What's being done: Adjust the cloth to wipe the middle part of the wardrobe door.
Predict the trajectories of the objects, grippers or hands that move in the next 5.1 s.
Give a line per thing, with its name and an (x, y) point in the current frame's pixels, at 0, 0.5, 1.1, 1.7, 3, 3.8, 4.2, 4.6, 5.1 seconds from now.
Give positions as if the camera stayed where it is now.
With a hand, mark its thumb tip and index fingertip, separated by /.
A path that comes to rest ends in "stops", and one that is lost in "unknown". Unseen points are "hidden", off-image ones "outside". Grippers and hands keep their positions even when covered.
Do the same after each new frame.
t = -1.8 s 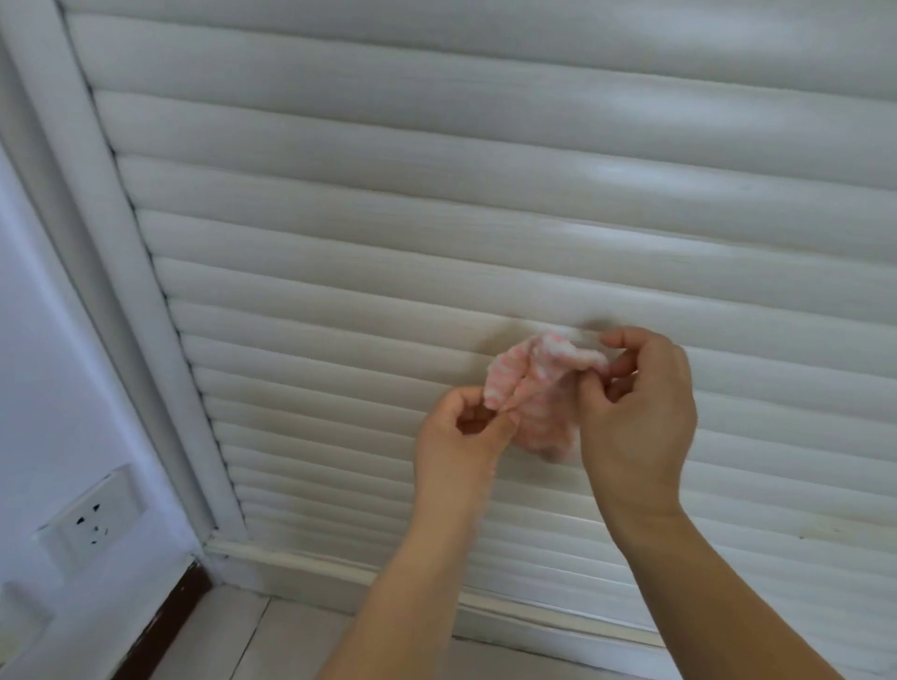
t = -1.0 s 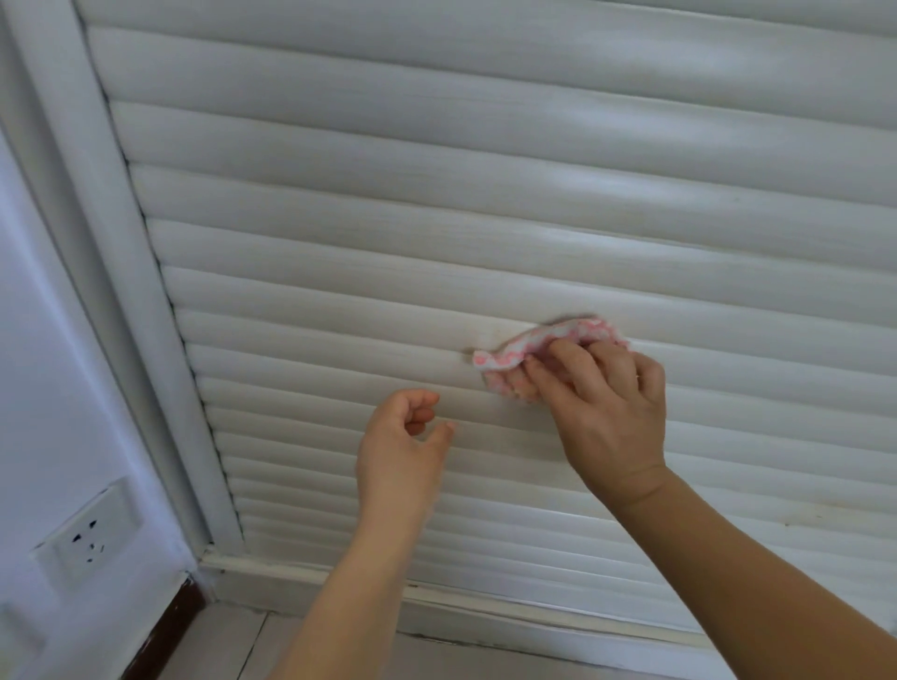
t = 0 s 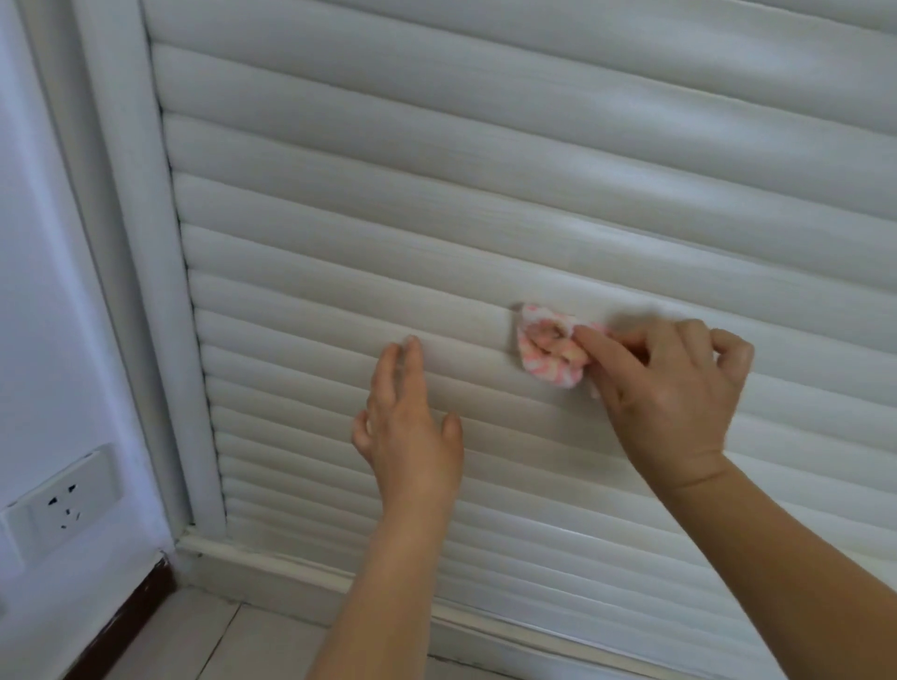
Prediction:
pink and white cloth: (555, 346) (392, 320) (434, 352) (730, 384) (425, 397) (370, 389) (276, 323) (313, 403) (408, 458)
left hand: (448, 413)/(406, 334) (414, 415)/(385, 349) (413, 421)/(385, 339) (450, 435)/(427, 371) (415, 463)/(380, 388) (393, 447)/(343, 387) (366, 462)/(309, 408) (362, 484)/(305, 439) (387, 467)/(324, 432)
right hand: (599, 335)/(590, 322) (438, 307)/(431, 307) (478, 339)/(476, 341) (749, 401)/(749, 372) (466, 387)/(447, 361) (400, 364)/(391, 348) (327, 309)/(311, 298) (345, 388)/(322, 379) (444, 439)/(416, 429)

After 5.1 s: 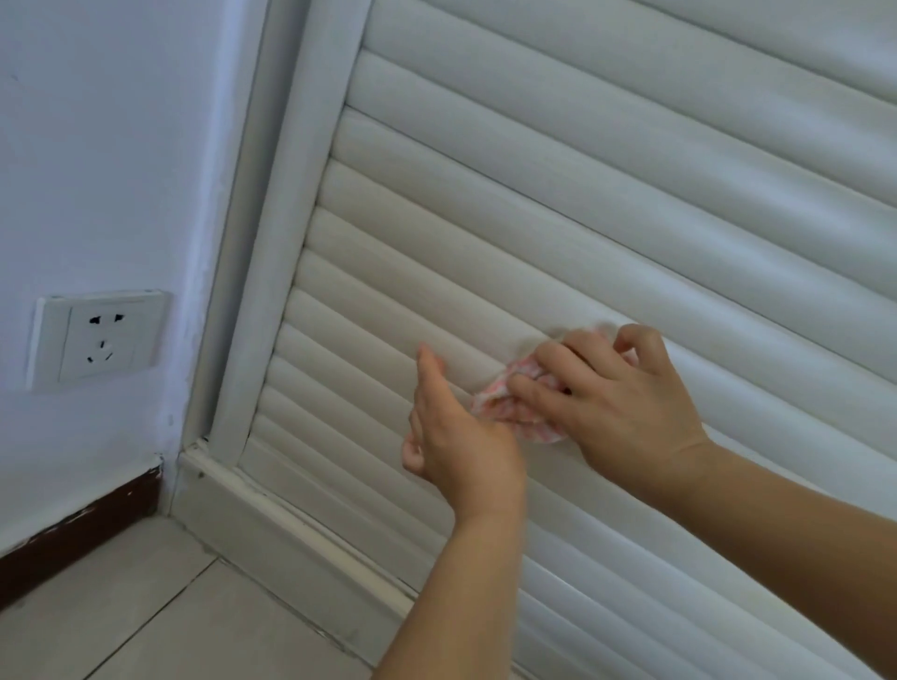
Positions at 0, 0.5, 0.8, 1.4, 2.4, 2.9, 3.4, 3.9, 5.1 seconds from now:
pink and white cloth: (516, 400) (609, 455) (600, 405) (587, 397) (668, 446) (535, 420) (472, 381) (491, 394) (599, 504)
left hand: (477, 412)/(419, 344) (490, 438)/(458, 332) (476, 437)/(446, 331) (467, 442)/(442, 334) (453, 441)/(426, 342) (448, 434)/(424, 336) (456, 413)/(419, 340) (419, 436)/(391, 345) (402, 443)/(376, 364)
right hand: (576, 381)/(531, 370) (688, 457)/(625, 423) (657, 427)/(638, 386) (645, 430)/(632, 382) (721, 471)/(715, 424) (598, 425)/(577, 393) (517, 369)/(508, 357) (536, 389)/(528, 375) (637, 501)/(629, 476)

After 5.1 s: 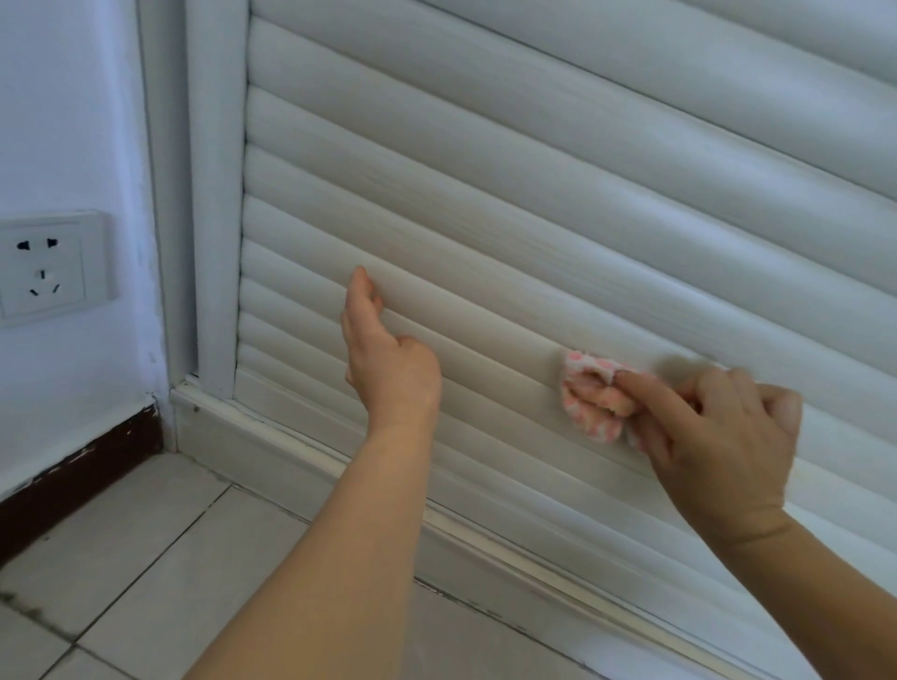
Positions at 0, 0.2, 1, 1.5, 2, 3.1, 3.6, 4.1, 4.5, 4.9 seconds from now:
pink and white cloth: (598, 395) (547, 338) (469, 317) (493, 223) (421, 353) (346, 333) (426, 423) (341, 361) (413, 449) (555, 519)
left hand: (390, 354)/(353, 274) (391, 356)/(354, 277) (402, 356)/(360, 275) (388, 366)/(356, 276) (377, 371)/(345, 293) (327, 341)/(301, 284) (315, 386)/(310, 287) (343, 372)/(321, 294) (334, 409)/(331, 316) (418, 417)/(450, 344)
right hand: (638, 388)/(630, 364) (583, 327)/(577, 299) (528, 325)/(502, 301) (536, 232)/(523, 188) (467, 356)/(437, 339) (374, 359)/(362, 335) (475, 445)/(448, 404) (352, 406)/(345, 355) (456, 462)/(429, 432) (624, 545)/(573, 502)

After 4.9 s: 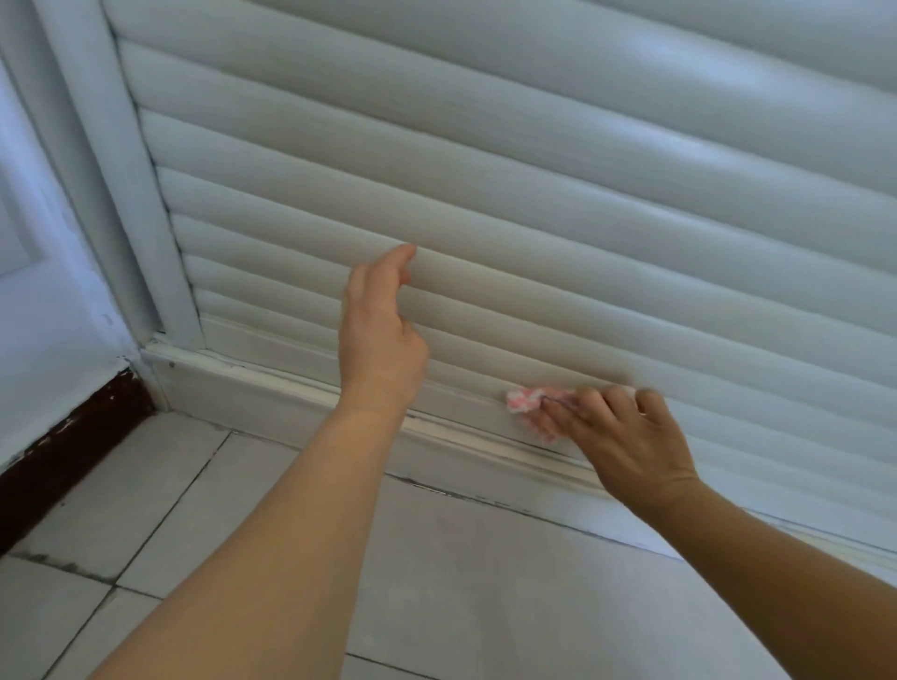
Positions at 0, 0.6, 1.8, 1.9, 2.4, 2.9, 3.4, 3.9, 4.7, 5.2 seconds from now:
pink and white cloth: (541, 408) (628, 345) (771, 369) (786, 363) (692, 297) (861, 361) (708, 324) (835, 415) (598, 347) (786, 422)
left hand: (380, 327)/(401, 247) (580, 341)/(614, 277) (545, 354)/(606, 259) (540, 351)/(601, 251) (581, 336)/(607, 248) (564, 355)/(606, 249) (624, 348)/(643, 268) (555, 369)/(607, 281) (563, 374)/(587, 309) (537, 393)/(584, 308)
right hand: (608, 419)/(557, 390) (708, 350)/(656, 305) (705, 374)/(770, 330) (712, 354)/(786, 332) (630, 351)/(650, 273) (790, 371)/(884, 333) (640, 381)/(656, 309) (801, 413)/(872, 397) (531, 405)/(565, 336) (738, 424)/(790, 389)

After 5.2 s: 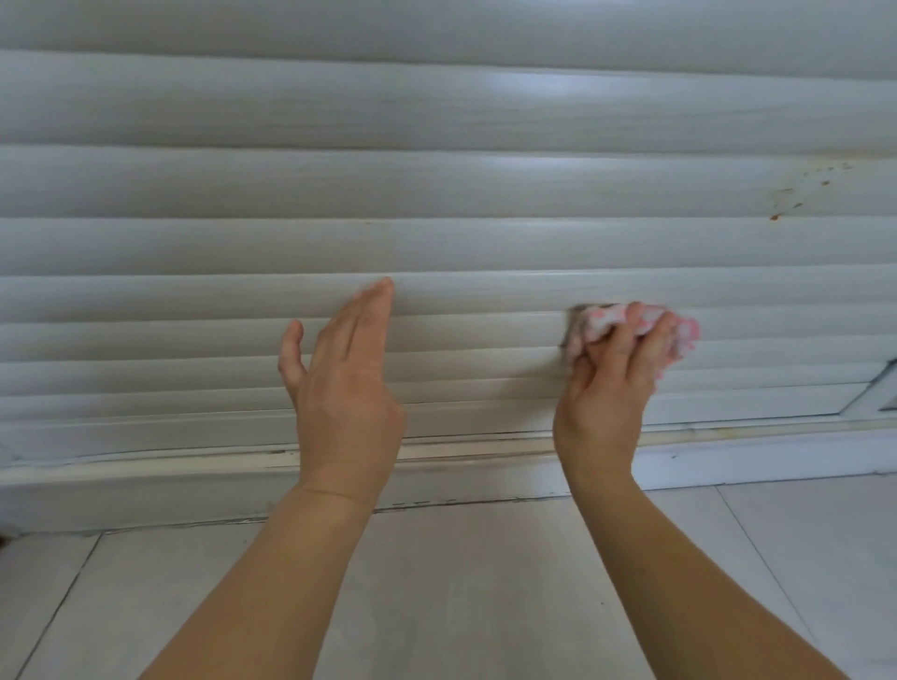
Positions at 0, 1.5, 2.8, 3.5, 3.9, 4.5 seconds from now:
pink and white cloth: (629, 334) (543, 370) (409, 384) (611, 392) (678, 375) (756, 277)
left hand: (351, 391)/(373, 284) (355, 400)/(378, 274) (355, 384)/(366, 279) (446, 406)/(487, 297) (545, 417)/(603, 315) (630, 356)/(662, 285)
right hand: (590, 350)/(624, 299) (570, 373)/(570, 348) (348, 464)/(347, 405) (605, 453)/(591, 377) (689, 382)/(696, 359) (775, 294)/(785, 282)

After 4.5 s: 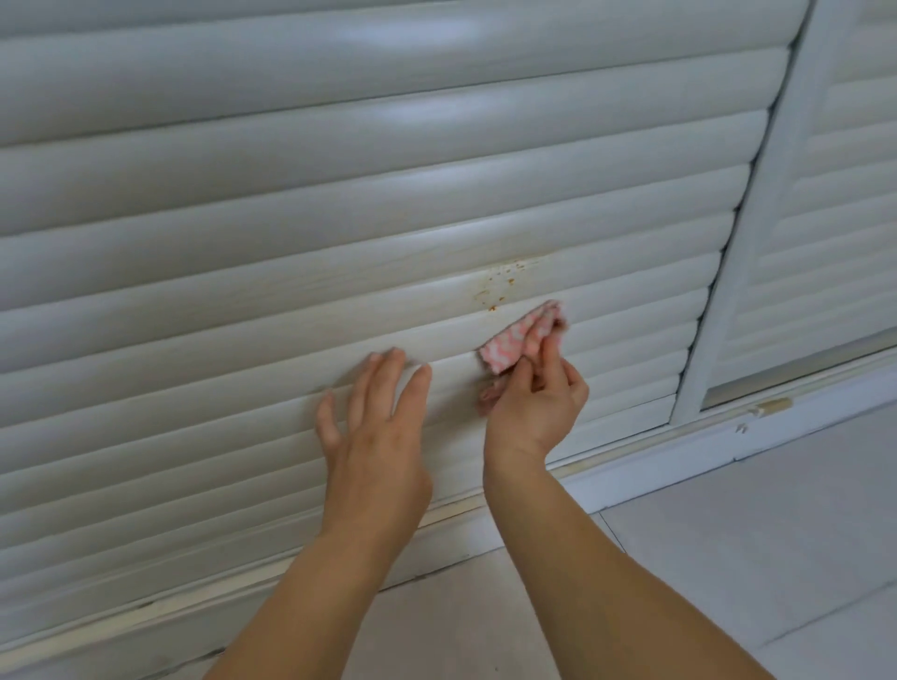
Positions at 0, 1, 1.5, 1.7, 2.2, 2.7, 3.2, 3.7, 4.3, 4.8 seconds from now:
pink and white cloth: (521, 344) (525, 313) (462, 329) (443, 323) (573, 262) (525, 271) (497, 275) (462, 273) (544, 242) (594, 226)
left hand: (386, 456)/(423, 380) (360, 433)/(407, 401) (360, 421)/(402, 391) (361, 401)/(396, 373) (360, 410)/(396, 384) (361, 419)/(395, 375) (404, 384)/(435, 360) (412, 377)/(445, 342) (431, 379)/(471, 342) (440, 392)/(484, 345)
right hand: (535, 357)/(548, 342) (509, 322)/(501, 315) (419, 349)/(426, 333) (409, 342)/(403, 329) (544, 276)/(550, 252) (499, 284)/(499, 268) (474, 285)/(469, 274) (463, 287)/(454, 262) (551, 248)/(539, 229) (604, 252)/(608, 205)

